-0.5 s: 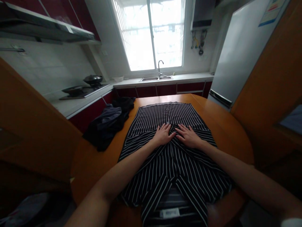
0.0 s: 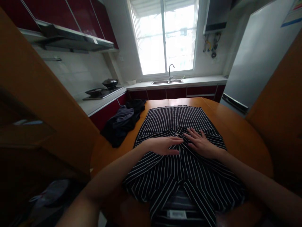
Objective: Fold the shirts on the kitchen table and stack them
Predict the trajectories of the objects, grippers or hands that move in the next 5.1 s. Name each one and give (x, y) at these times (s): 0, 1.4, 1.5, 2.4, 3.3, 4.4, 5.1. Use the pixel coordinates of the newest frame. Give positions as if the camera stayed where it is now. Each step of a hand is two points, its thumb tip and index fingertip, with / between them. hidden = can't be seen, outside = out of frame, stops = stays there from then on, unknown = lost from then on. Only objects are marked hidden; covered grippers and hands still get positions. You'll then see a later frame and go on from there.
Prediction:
left hand: (179, 154)/(187, 142) (159, 180)/(159, 174) (159, 178)/(160, 169) (186, 211)/(188, 177) (151, 201)/(156, 178) (141, 198)/(154, 189) (122, 188)/(135, 184)
right hand: (188, 144)/(184, 134) (203, 180)/(199, 177) (203, 179)/(199, 175) (191, 199)/(181, 175) (212, 200)/(203, 175) (227, 199)/(211, 184) (247, 194)/(233, 184)

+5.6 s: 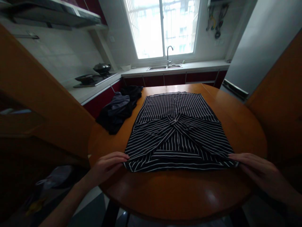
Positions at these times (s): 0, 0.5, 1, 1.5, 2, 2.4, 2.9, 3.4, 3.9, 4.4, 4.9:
black shirt with white stripes: (176, 131) (175, 122) (174, 118) (173, 113) stops
left hand: (121, 163)/(128, 162) (127, 135)/(127, 136) (141, 117)/(140, 118) (142, 105)/(140, 107) (146, 104)/(144, 106) (146, 106)/(144, 107) (175, 115)/(177, 109) (155, 111)/(154, 107) (161, 109)/(160, 105) (169, 115)/(169, 109) (148, 119)/(148, 113)
right hand: (241, 165)/(230, 158) (232, 134)/(230, 133) (210, 114)/(210, 116) (208, 102)/(208, 104) (204, 102)/(203, 104) (202, 104)/(201, 105) (174, 111)/(172, 106) (190, 110)/(192, 106) (190, 107)/(192, 102) (185, 113)/(186, 108) (206, 115)/(208, 111)

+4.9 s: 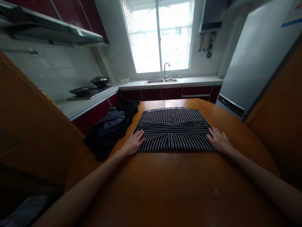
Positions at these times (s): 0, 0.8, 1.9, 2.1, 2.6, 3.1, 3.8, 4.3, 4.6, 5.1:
black shirt with white stripes: (173, 130) (173, 130) (173, 130) (173, 130) (173, 130) (173, 130) (173, 130) (172, 132) (174, 141) (175, 168)
left hand: (145, 139)/(145, 132) (130, 150)/(138, 145) (172, 166)/(177, 148) (171, 168)/(177, 153) (173, 137)/(173, 130) (147, 137)/(146, 131) (127, 152)/(134, 145) (126, 153)/(133, 149) (119, 167)/(129, 163) (93, 203)/(111, 198)
right hand: (208, 135)/(209, 129) (212, 150)/(205, 142) (176, 164)/(173, 145) (178, 167)/(174, 148) (173, 137)/(172, 129) (201, 135)/(202, 128) (219, 150)/(211, 143) (225, 150)/(215, 146) (237, 164)/(224, 158) (274, 196)/(256, 184)

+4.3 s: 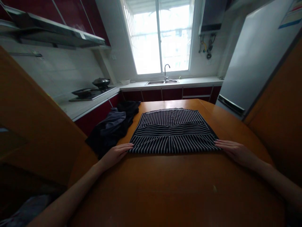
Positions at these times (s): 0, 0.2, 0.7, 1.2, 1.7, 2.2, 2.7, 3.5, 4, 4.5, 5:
black shirt with white stripes: (172, 131) (173, 140) (175, 166) (173, 151) (170, 139) stops
left hand: (127, 151)/(134, 148) (120, 165)/(129, 161) (95, 199)/(112, 193) (117, 144)/(119, 142) (138, 129)/(135, 132) (139, 126)/(136, 127) (172, 134)/(172, 126) (168, 135)/(169, 127) (157, 143)/(156, 135) (162, 132)/(162, 125) (172, 129)/(171, 124)
right hand: (224, 149)/(214, 146) (235, 163)/(223, 157) (270, 193)/(253, 181) (230, 133)/(228, 132) (203, 123)/(202, 123) (201, 120)/(201, 120) (172, 132)/(171, 126) (173, 133)/(171, 127) (190, 139)/(190, 131) (178, 131)/(177, 124) (172, 128)/(171, 123)

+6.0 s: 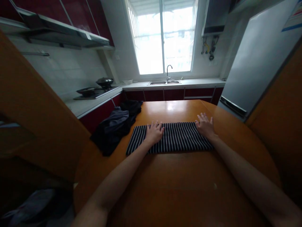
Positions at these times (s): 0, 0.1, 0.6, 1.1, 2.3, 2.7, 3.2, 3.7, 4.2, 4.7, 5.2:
black shirt with white stripes: (170, 137) (170, 137) (170, 137) (171, 136) (159, 137) (160, 138) (155, 134) (150, 137) stops
left hand: (163, 128)/(161, 122) (174, 133)/(173, 127) (176, 138)/(175, 130) unknown
right hand: (196, 120)/(197, 115) (185, 127)/(184, 121) (191, 128)/(192, 123) (206, 128)/(209, 128) (168, 131)/(167, 130) (187, 129)/(184, 127) (177, 145)/(171, 131) (174, 149)/(164, 137) (172, 150)/(160, 139) (169, 152)/(160, 141) (160, 129)/(161, 124)

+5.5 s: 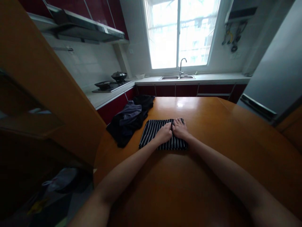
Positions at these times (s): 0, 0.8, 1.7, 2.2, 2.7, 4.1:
left hand: (172, 131)/(174, 122) (168, 127)/(169, 122) (149, 128)/(148, 129) (150, 130)/(148, 130) (148, 128)/(146, 129) (155, 128)/(152, 123)
right hand: (173, 125)/(174, 120) (168, 134)/(169, 128) (169, 149)/(168, 136) (169, 148)/(168, 137) (170, 148)/(167, 137) (175, 145)/(171, 134)

